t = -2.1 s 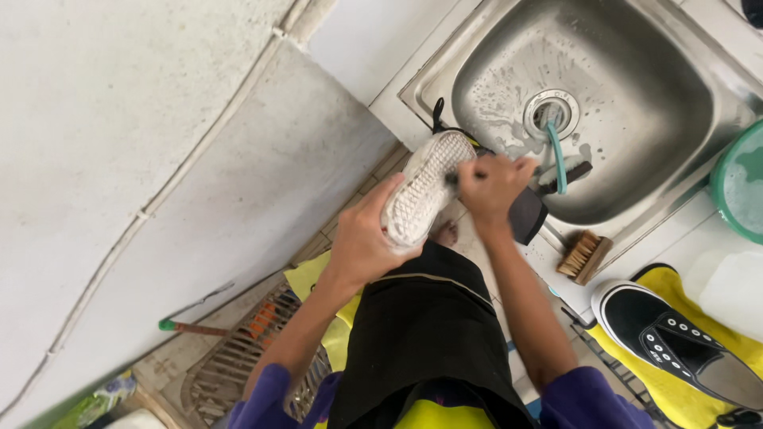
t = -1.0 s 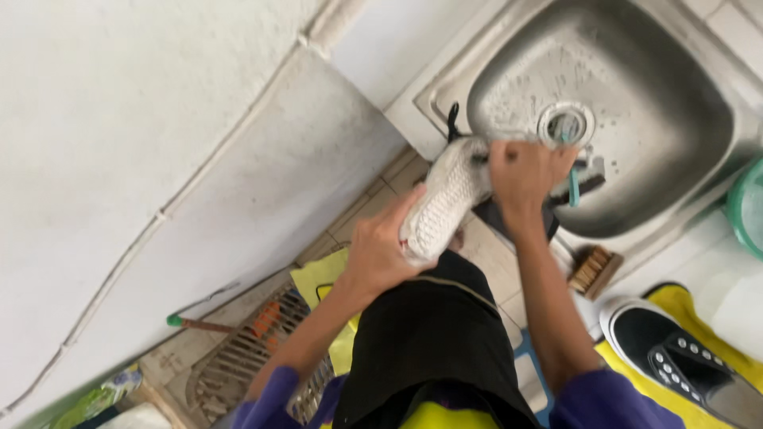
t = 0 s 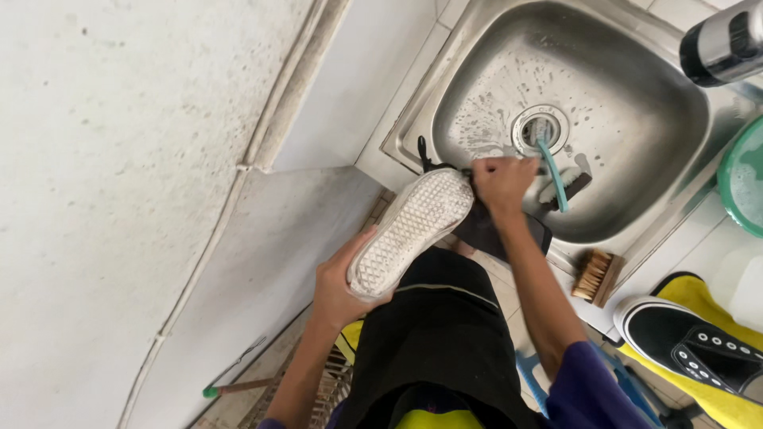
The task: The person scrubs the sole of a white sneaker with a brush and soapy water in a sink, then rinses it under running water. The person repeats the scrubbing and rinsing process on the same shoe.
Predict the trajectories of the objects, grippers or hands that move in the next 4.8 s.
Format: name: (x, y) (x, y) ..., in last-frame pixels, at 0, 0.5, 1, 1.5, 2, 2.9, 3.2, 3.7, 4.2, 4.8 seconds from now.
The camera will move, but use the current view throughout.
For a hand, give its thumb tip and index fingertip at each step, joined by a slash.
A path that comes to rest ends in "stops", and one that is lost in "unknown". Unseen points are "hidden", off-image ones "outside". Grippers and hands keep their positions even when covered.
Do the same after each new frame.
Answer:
black sneaker with white rim and brown waffle sole: (410, 231) (404, 227) (405, 225) (410, 230) (409, 229) (398, 226) (387, 213) (397, 212) (447, 170) (517, 109)
slim black brush: (495, 170) (494, 179) (488, 204) (507, 186) (480, 220) (469, 166) (397, 255) (503, 195) (544, 124) (544, 124)
left hand: (401, 286)/(376, 227) (389, 281)/(362, 221) (394, 280)/(366, 222) (401, 283)/(372, 227) (397, 279)/(369, 227) (386, 277)/(370, 211) (389, 269)/(376, 203) (384, 270)/(365, 205) (422, 197)/(465, 137) (528, 116)/(541, 74)
right hand: (485, 160)/(483, 177) (487, 165)/(485, 186) (464, 193)/(463, 210) (499, 172)/(496, 194) (467, 208)/(466, 224) (443, 159)/(451, 173) (387, 223)/(397, 247) (500, 182)/(496, 200) outside (619, 58)/(584, 67)

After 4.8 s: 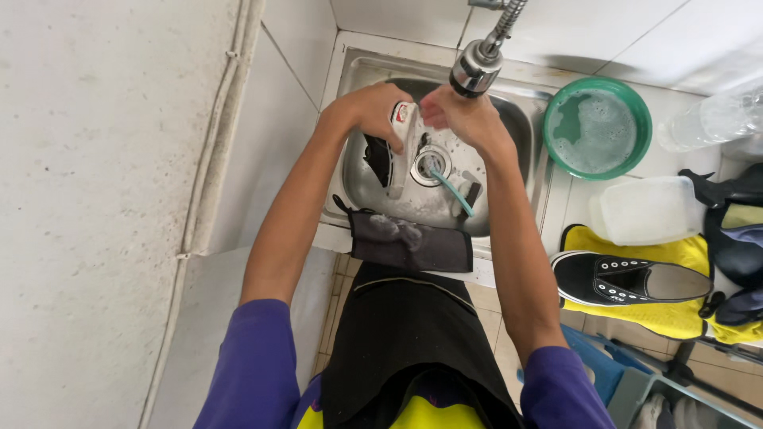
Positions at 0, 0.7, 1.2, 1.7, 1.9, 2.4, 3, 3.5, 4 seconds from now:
black sneaker with white rim and brown waffle sole: (392, 150) (401, 154) (415, 159) (412, 155) (405, 152) (400, 149) (382, 124) (403, 143) (343, 177)
teal-handled scrub brush: (451, 188) (451, 188) (451, 188) (451, 188) (451, 188) hidden hidden hidden (423, 189)
left hand: (402, 152)/(397, 123) (406, 159)/(421, 125) (396, 162)/(412, 131) (393, 162)/(413, 128) (387, 161)/(405, 126) (389, 159)/(409, 121) (364, 148)/(374, 95) (394, 158)/(408, 117) (326, 231)/(310, 157)
right hand: (433, 98)/(418, 110) (436, 107)/(419, 109) (433, 107)/(420, 126) (440, 115)/(422, 123) (438, 110)/(440, 118) (428, 103)/(429, 117) (440, 129)/(422, 141) (428, 114)/(410, 116) (418, 169)/(434, 153)

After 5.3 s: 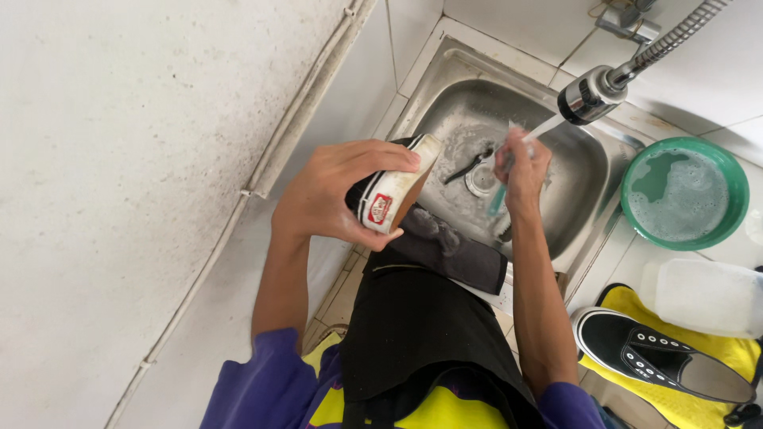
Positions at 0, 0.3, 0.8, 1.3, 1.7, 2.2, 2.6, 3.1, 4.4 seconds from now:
black sneaker with white rim and brown waffle sole: (396, 187) (411, 217) (426, 231) (433, 235) (452, 239) (450, 234) (441, 234) (423, 232) (398, 231)
teal-handled scrub brush: (504, 185) (506, 171) (530, 153) (596, 125) (576, 171) (679, 232) (694, 224) (711, 205) (459, 241)
left hand: (407, 226)/(411, 172) (417, 254)/(434, 200) (438, 270)/(446, 206) (442, 278)/(447, 227) (457, 284)/(464, 233) (452, 272)/(464, 215) (436, 272)/(447, 214) (416, 265)/(427, 210) (387, 273)/(384, 218)
right hand: (515, 128)/(502, 148) (512, 120)/(498, 139) (502, 140)/(516, 127) (625, 64)/(632, 49) (597, 119)/(621, 120) (659, 196)/(671, 183) (652, 179)/(674, 173) (677, 179)/(700, 182) (421, 239)/(436, 235)

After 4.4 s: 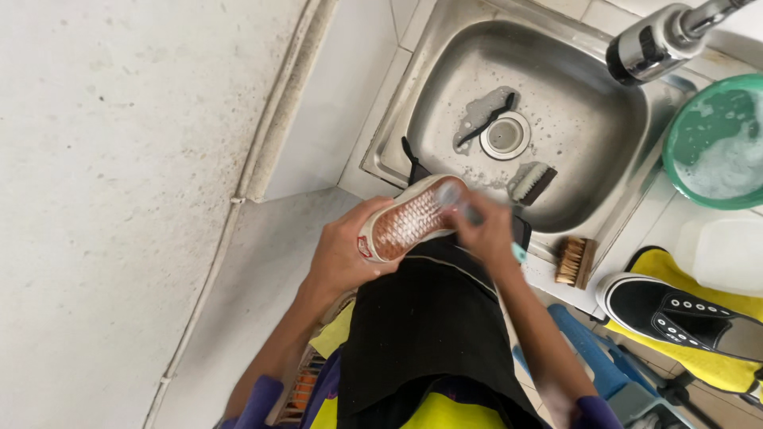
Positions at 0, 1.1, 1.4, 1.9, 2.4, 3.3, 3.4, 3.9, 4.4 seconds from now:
black sneaker with white rim and brown waffle sole: (412, 218) (413, 223) (411, 227) (399, 237) (399, 236) (404, 233) (398, 241) (399, 235) (399, 234)
teal-handled scrub brush: (480, 222) (413, 275) (412, 281) (440, 257) (452, 249) (426, 251) (470, 224) (484, 228) (499, 230)
left hand: (404, 263)/(396, 205) (396, 270)/(393, 214) (397, 277)/(391, 217) (393, 281)/(384, 221) (390, 283)/(382, 227) (390, 281)/(374, 232) (390, 284)/(375, 235) (389, 276)/(367, 225) (389, 279)/(366, 230)
right hand: (438, 218)/(453, 211) (384, 262)/(396, 244) (383, 268)/(395, 253) (409, 237)/(423, 226) (417, 237)/(436, 231) (396, 228)/(408, 212) (424, 207)/(436, 199) (435, 206)/(450, 197) (446, 211)/(458, 201)

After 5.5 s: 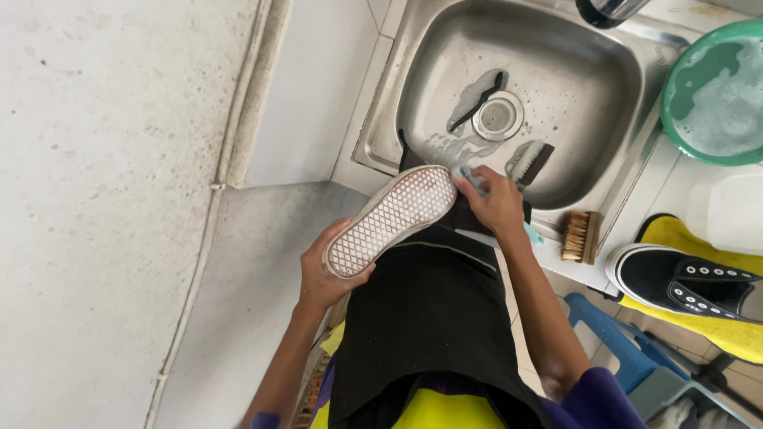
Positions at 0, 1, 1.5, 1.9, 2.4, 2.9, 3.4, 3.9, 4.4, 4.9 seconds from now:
black sneaker with white rim and brown waffle sole: (391, 220) (394, 209) (399, 210) (430, 200) (466, 173) (461, 168) (441, 165) (426, 168) (419, 167) (429, 174)
slim black brush: (477, 102) (477, 102) (477, 102) (480, 99) (681, 59) (714, 104) (501, 137) (474, 134) (473, 158) (497, 111)
teal-handled scrub brush: (498, 206) (449, 219) (522, 208) (526, 175) stops
left hand: (378, 264)/(349, 219) (388, 255)/(366, 201) (390, 257)/(362, 202) (428, 248)/(438, 175) (461, 214)/(481, 147) (450, 200)/(474, 139) (424, 188)/(448, 132) (408, 196)/(415, 141) (403, 205)/(409, 146) (416, 211)/(417, 149)
right hand: (455, 179)/(469, 173) (406, 210)/(420, 193) (470, 174)/(483, 185) (467, 93)/(490, 107) (664, 80)/(672, 64) (704, 118)/(708, 115) (499, 104)/(502, 135) (467, 114)/(467, 147) (470, 126)/(470, 160) (485, 96)/(481, 125)

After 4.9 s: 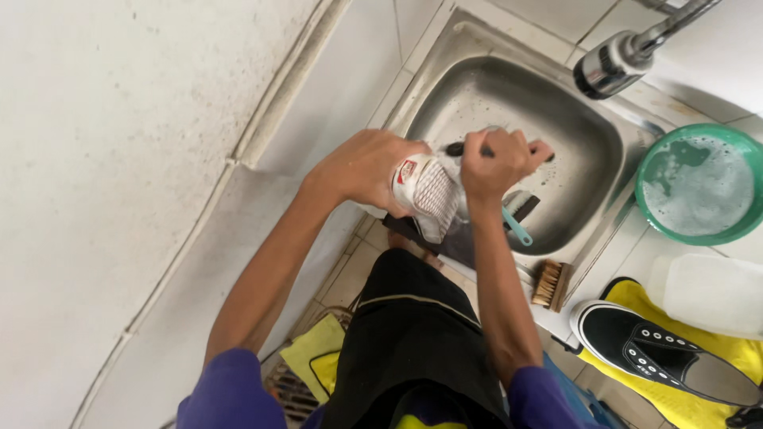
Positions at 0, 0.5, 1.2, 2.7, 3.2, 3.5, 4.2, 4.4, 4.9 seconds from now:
black sneaker with white rim and brown waffle sole: (427, 197) (420, 182) (409, 204) (415, 188) (417, 204) stops
slim black brush: (496, 151) (466, 196) (460, 199) (456, 215) (496, 180) (492, 183) (492, 175) (459, 220) (489, 183)
left hand: (408, 228)/(420, 173) (407, 224)/(420, 172) (397, 227)/(417, 174) (397, 227)/(415, 167) (395, 237)/(419, 178) (396, 233)/(419, 177) (391, 235)/(406, 178) (405, 235)/(412, 173) (400, 226)/(403, 172)
right hand: (486, 139)/(480, 164) (464, 167)/(462, 193) (455, 175)/(451, 201) (449, 191)/(448, 216) (478, 167)/(472, 193) (477, 172)/(469, 197) (475, 164)/(467, 181) (451, 192)/(447, 220) (477, 171)/(471, 193)

